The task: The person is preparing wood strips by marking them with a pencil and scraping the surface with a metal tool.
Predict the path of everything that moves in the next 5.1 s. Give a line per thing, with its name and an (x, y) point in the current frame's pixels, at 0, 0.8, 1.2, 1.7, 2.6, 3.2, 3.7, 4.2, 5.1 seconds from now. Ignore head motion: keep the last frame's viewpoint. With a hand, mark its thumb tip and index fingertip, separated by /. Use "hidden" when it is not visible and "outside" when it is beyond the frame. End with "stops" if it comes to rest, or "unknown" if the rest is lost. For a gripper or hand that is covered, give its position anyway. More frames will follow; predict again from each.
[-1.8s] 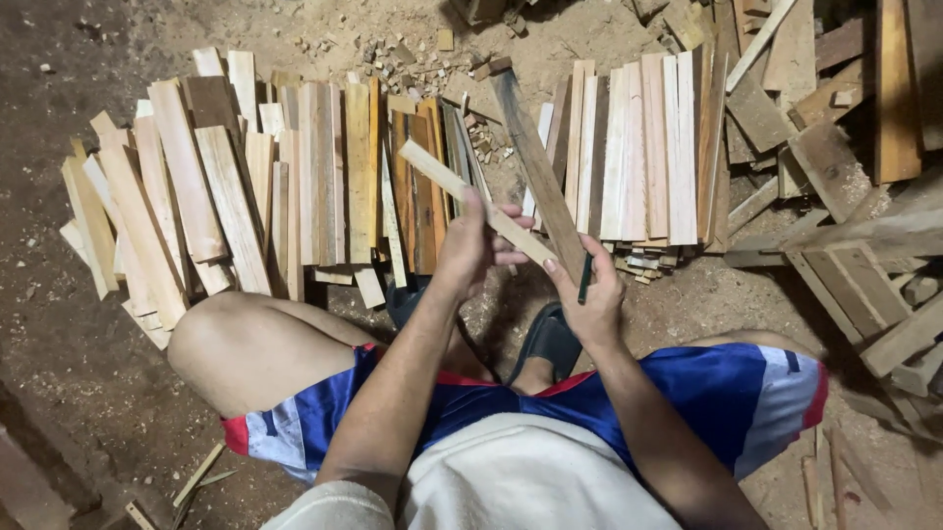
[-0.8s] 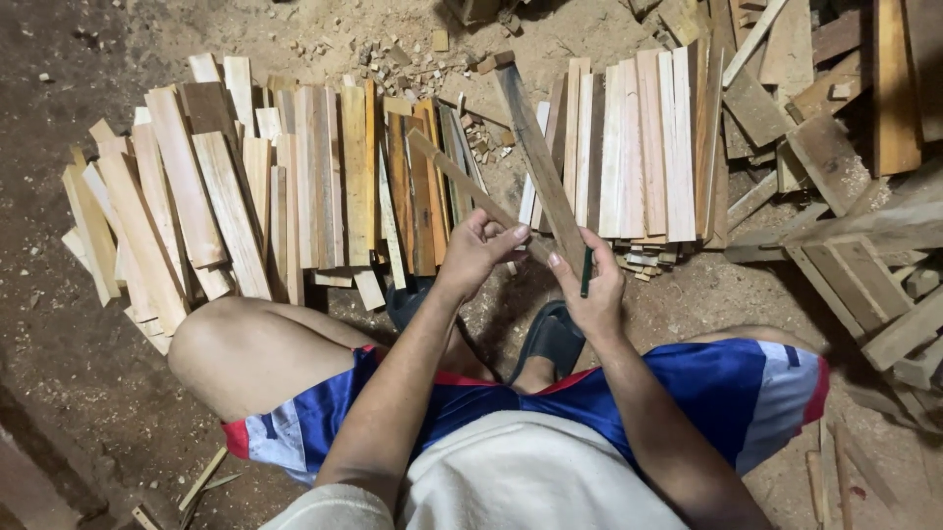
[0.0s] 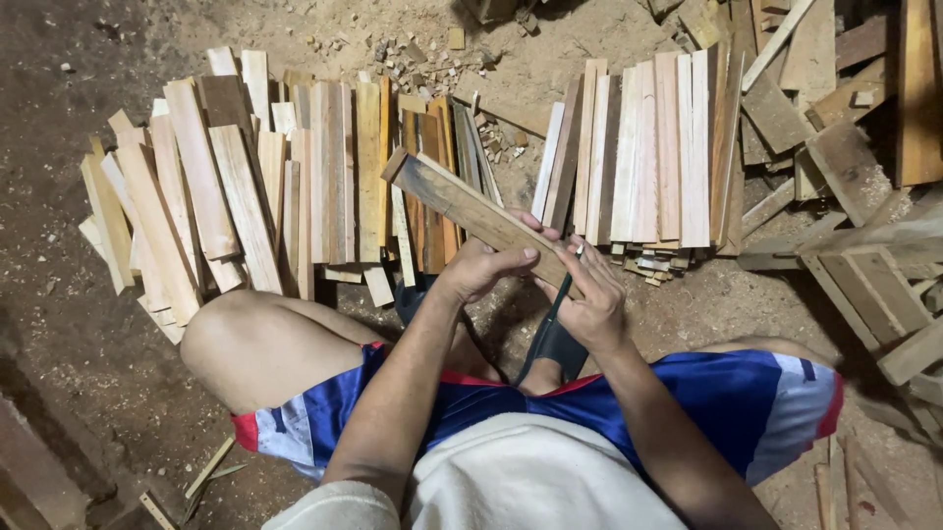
wooden marking guide with end block: (480, 224) (479, 227) (494, 228) (492, 226) (465, 216) (500, 220) (523, 225) (532, 238) (486, 186)
green pencil: (560, 294) (564, 298) (567, 239) (591, 249) (605, 261) (596, 264) (612, 233) (600, 202) (538, 251)
pale cream wood strip: (483, 202) (485, 206) (499, 194) (503, 204) (471, 194) (504, 190) (598, 151) (602, 137) (604, 148)
left hand: (542, 251)/(540, 221) (536, 250)/(533, 221) (559, 301)/(565, 276) (560, 290)/(560, 264) (522, 239)/(520, 207) (542, 250)/(540, 200) (548, 242)/(538, 218) (549, 247)/(541, 233) (507, 207)/(498, 195)
right hand: (535, 275)/(554, 250) (538, 282)/(566, 247) (532, 200)/(507, 195) (572, 212)/(536, 211) (583, 235)/(560, 244) (569, 246)/(562, 235) (590, 218)/(604, 207) (593, 194)/(610, 197) (505, 256)/(526, 227)

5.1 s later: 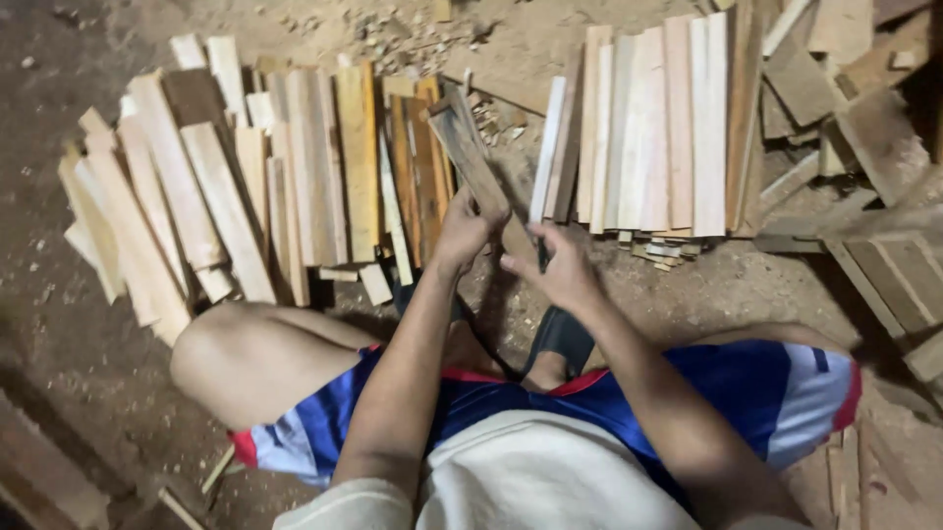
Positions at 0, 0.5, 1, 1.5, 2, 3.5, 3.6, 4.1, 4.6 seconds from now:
wooden marking guide with end block: (485, 187) (496, 178) (519, 186) (520, 166) (501, 175) (497, 188) (506, 184) (443, 227) (439, 234)
green pencil: (542, 256) (540, 249) (553, 246) (568, 269) (563, 281) (556, 279) (560, 277) (540, 296) (540, 297)
yellow-orange wood strip: (370, 155) (368, 141) (430, 163) (421, 224) (436, 232) (439, 225) (444, 221) (444, 222) (436, 224)
left hand: (508, 210)/(498, 197) (377, 218)/(371, 215) (500, 254)/(489, 234) (480, 240)/(476, 213) (500, 252)/(506, 227) (494, 237)/(490, 226) (503, 238)/(501, 231) (520, 267)/(514, 232) (504, 264)/(495, 230)
right hand: (507, 263)/(529, 229) (496, 252)/(521, 229) (518, 234)/(529, 230) (522, 260)/(556, 222) (521, 271)/(547, 233) (517, 272)/(544, 234) (516, 268)/(543, 232) (509, 286)/(520, 258) (509, 287)/(518, 260)

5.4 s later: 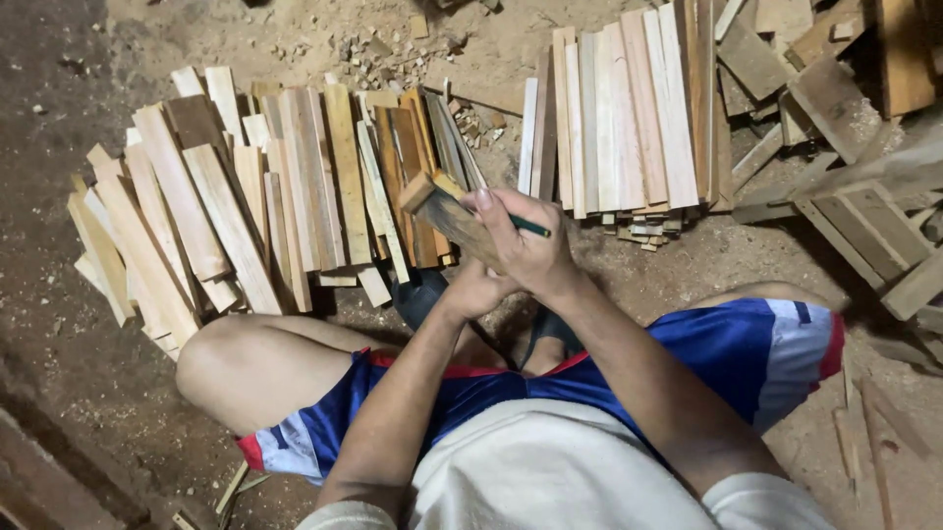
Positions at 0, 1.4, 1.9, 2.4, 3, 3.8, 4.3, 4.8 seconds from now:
wooden marking guide with end block: (460, 228) (432, 214) (477, 216) (529, 241) (510, 219) (483, 171) (488, 166) (503, 179)
green pencil: (516, 221) (598, 240) (573, 252) (609, 192) (600, 177) hidden hidden (541, 226)
yellow-orange wood strip: (454, 190) (441, 196) (503, 172) (608, 118) (598, 118) (596, 127) stops
pale greenish wood strip: (383, 202) (383, 202) (383, 202) (383, 202) (383, 202) (352, 176) (380, 191) (388, 162)
left hand: (531, 290)/(527, 257) (476, 228)/(469, 190) (510, 236)/(499, 188) (540, 247)/(536, 223) (524, 228)/(517, 213) (394, 224)/(385, 225) (424, 228)/(429, 229) (485, 226)/(477, 191)
right hand: (481, 193)/(469, 206) (563, 222)/(557, 218) (536, 246)/(548, 224) (599, 179)/(617, 172) (587, 164)/(604, 166) (494, 238)/(516, 214) (493, 237)/(517, 212) (507, 233)/(525, 218)

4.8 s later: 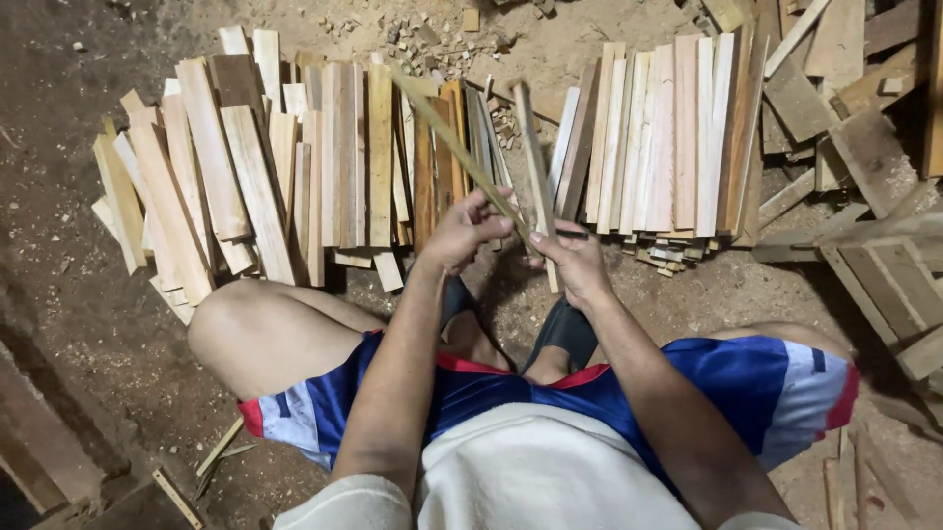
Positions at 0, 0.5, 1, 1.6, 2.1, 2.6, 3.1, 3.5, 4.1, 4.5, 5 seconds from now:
wooden marking guide with end block: (536, 180) (498, 168) (456, 196) (467, 212) (467, 205) (454, 208) (443, 198) (479, 211) (479, 206) (495, 201) (571, 206)
green pencil: (567, 233) (562, 241) (547, 252) (582, 240) (563, 234) (571, 243) (610, 245) (585, 231) (616, 238) (606, 247) (666, 217)
pale greenish wood strip: (457, 152) (445, 172) (458, 176) (481, 190) (480, 179) (473, 184) (466, 175) (499, 187) (495, 181) (546, 155) (684, 126)
left hand: (513, 225)/(508, 189) (519, 220)/(512, 192) (534, 233)/(532, 198) (537, 245)/(532, 210) (543, 263)/(543, 237) (537, 262)/(535, 225) (502, 217)/(492, 186) (560, 265)/(558, 236) (536, 237)/(530, 198) (540, 228)/(528, 181) (598, 229)/(585, 204)
right hand: (533, 236)/(551, 223) (529, 246)/(550, 210) (519, 257)/(529, 225) (582, 230)/(566, 202) (550, 205)/(524, 209) (550, 216)/(530, 224) (597, 215)/(574, 232) (565, 192)/(539, 204) (594, 203)/(572, 216) (580, 224)/(575, 224) (650, 198)/(668, 192)

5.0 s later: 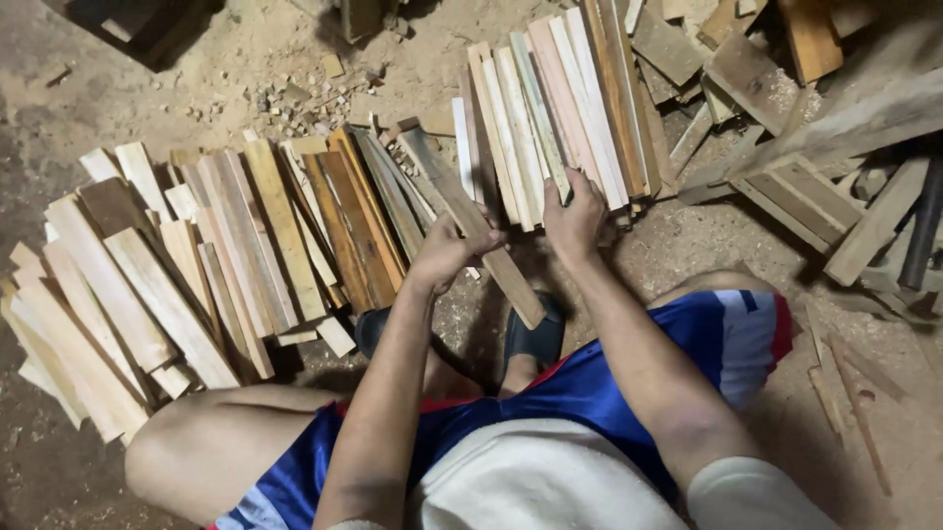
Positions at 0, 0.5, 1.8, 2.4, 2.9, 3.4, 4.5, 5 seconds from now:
wooden marking guide with end block: (470, 221) (473, 221) (436, 179) (447, 174) (445, 147) (358, 251) (395, 245) (385, 257)
green pencil: (569, 197) (550, 185) (489, 233) (495, 229) (509, 223) (472, 268) (443, 253) (444, 257)
pale greenish wood strip: (541, 115) (527, 123) (513, 130) stops
grey-beige wood strip: (390, 194) (390, 194) (389, 199) (407, 196) (347, 221) (344, 236) (382, 213) (374, 229)
left hand: (501, 236)/(485, 213) (495, 233)/(482, 216) (423, 254)/(415, 258) (446, 254)/(444, 247) (389, 222)/(380, 205) (450, 274)/(434, 235) (470, 303)/(468, 283) (467, 299)/(461, 263)
right hand: (548, 184)/(562, 174) (539, 186)/(560, 175) (457, 244)/(478, 218) (457, 241)/(479, 218) (464, 238)/(488, 199) (447, 285)/(446, 254) (422, 226)/(398, 235) (396, 234)/(383, 245)

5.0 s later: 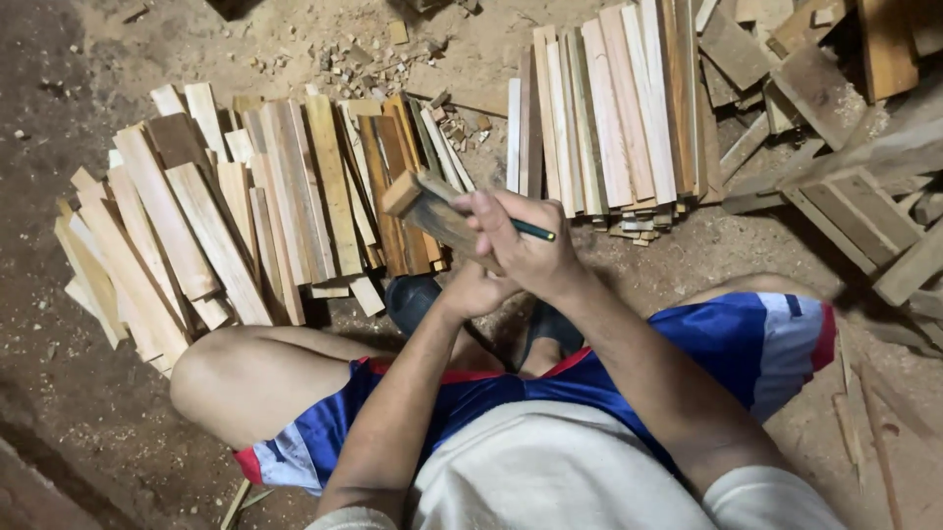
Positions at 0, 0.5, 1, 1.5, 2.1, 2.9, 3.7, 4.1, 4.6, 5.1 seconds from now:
wooden marking guide with end block: (446, 225) (417, 216) (443, 223) (424, 222) (463, 211) (540, 178) (468, 173) (463, 180) (466, 179) (458, 181)
green pencil: (519, 225) (554, 246) (575, 236) (554, 245) (573, 233) (608, 193) hidden hidden hidden hidden
grey-beige wood strip: (445, 193) (416, 193) (439, 196) (419, 194) (497, 147) (600, 117) (596, 123) stops
left hand: (520, 277)/(519, 242) (500, 243)/(492, 210) (520, 257)/(515, 221) (499, 250)/(496, 213) (509, 241)/(494, 189) (562, 193)/(542, 171) (474, 194)/(474, 186) (347, 215)/(330, 214) (299, 218)/(285, 232) (316, 223)/(295, 236)
right hand: (478, 195)/(459, 206) (521, 220)/(508, 243) (542, 209)/(523, 203) (527, 225)/(510, 231) (547, 217)/(548, 211) (601, 179)/(618, 172) (484, 246)/(500, 221) (475, 246)/(493, 221) stops

